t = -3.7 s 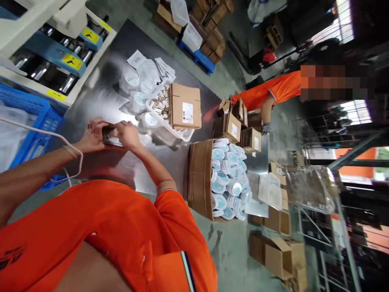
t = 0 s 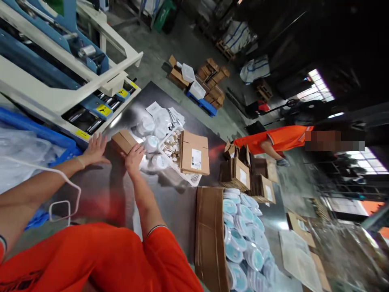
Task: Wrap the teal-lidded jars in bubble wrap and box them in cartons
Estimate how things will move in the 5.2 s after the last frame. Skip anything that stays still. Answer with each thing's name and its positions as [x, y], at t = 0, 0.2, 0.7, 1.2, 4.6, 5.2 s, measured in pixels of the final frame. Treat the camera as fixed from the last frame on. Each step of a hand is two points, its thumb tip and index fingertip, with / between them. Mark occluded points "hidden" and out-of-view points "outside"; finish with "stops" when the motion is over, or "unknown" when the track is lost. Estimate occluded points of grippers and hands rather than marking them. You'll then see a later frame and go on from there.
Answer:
small brown carton: [125, 144] [127, 122] [111, 97] hidden hidden hidden
small brown carton: [194, 153] [194, 153] [194, 153] [193, 151] hidden [119, 172]
bubble-wrapped teal-lidded jars: [158, 162] [158, 162] [158, 162] [158, 162] [158, 162] [142, 164]
left hand: [108, 162]/[105, 139] [97, 175]/[105, 150] [97, 177]/[104, 152] [97, 171]/[103, 148] unknown
right hand: [125, 153]/[137, 145] [124, 131]/[139, 125] [112, 104]/[123, 91] [182, 159]/[191, 156] unknown

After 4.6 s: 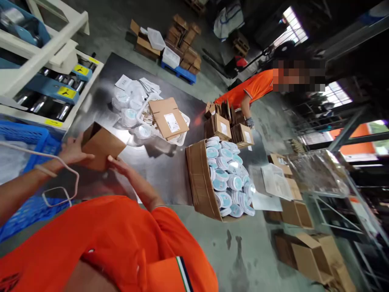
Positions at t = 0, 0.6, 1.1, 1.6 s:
small brown carton: hidden [105, 147] [105, 147] [115, 148]
bubble-wrapped teal-lidded jars: [142, 133] [127, 138] [112, 143] [112, 150]

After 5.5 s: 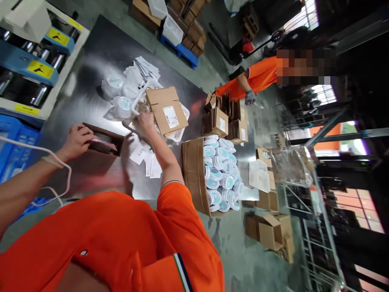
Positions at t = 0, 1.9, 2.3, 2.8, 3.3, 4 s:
small brown carton: [102, 148] [99, 140] [101, 140] [97, 140] [98, 125] [63, 58]
white barcode slip: [139, 152] [107, 145] [99, 142] hidden hidden hidden
left hand: [92, 134]/[95, 139] [110, 142]/[108, 138] [93, 135]/[86, 138] [87, 130]/[78, 116] [89, 131]/[91, 113] [81, 132]/[74, 119]
right hand: [139, 120]/[139, 120] [109, 144]/[116, 143] [110, 154]/[109, 154] [112, 146]/[110, 135] [104, 137]/[111, 120] [61, 67]/[76, 52]

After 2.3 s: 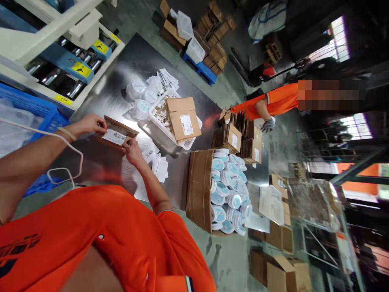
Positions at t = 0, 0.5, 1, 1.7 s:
small brown carton: [117, 135] [113, 135] [117, 121] [99, 63]
left hand: [111, 129]/[104, 131] [106, 124]/[102, 111] [108, 126]/[113, 111] [100, 126]/[96, 114]
right hand: [122, 149]/[121, 149] [125, 142]/[125, 132] [120, 133]/[128, 119] [97, 69]/[111, 59]

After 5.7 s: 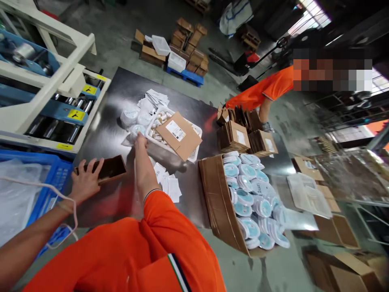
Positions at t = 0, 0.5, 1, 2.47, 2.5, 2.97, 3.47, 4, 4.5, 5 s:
small brown carton: [108, 170] [111, 168] [118, 171] [123, 169] [122, 169] [118, 170] [125, 164] [123, 166] [120, 172] [123, 169]
bubble-wrapped teal-lidded jars: hidden [122, 152] [119, 174] [130, 177] [130, 177] [130, 177] [130, 177] [130, 177] [130, 177] hidden
small white and gold packet: hidden hidden hidden [141, 152] [137, 158] [116, 164] [113, 159] [114, 165] [114, 165] hidden
white barcode slip: hidden hidden [156, 178] [156, 178] [156, 178] [156, 178] [156, 178] [156, 178] [156, 178] [145, 175]
small white paper card: hidden hidden hidden hidden hidden hidden [174, 191] [172, 183] [170, 186] [116, 171]
left hand: [96, 181]/[102, 160] [111, 175]/[102, 151] [120, 179]/[119, 159] [121, 180]/[123, 171] [122, 179]/[123, 169] [128, 169]/[109, 151] [125, 168]/[112, 149] [123, 179]/[111, 151] [118, 160]/[108, 150] [109, 154]/[110, 152]

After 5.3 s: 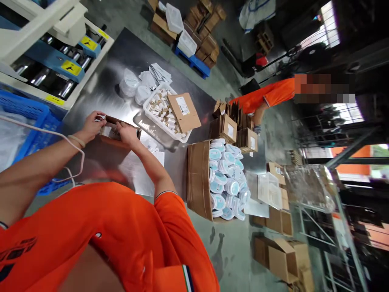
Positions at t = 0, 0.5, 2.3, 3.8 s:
small brown carton: [118, 133] [123, 134] [72, 41] hidden
small brown carton: [184, 112] [184, 112] [184, 112] [114, 145]
white barcode slip: [131, 141] [121, 136] hidden hidden
right hand: [123, 131]/[119, 125] [126, 137]/[126, 137] [72, 51]/[86, 44] [131, 142]/[128, 138]

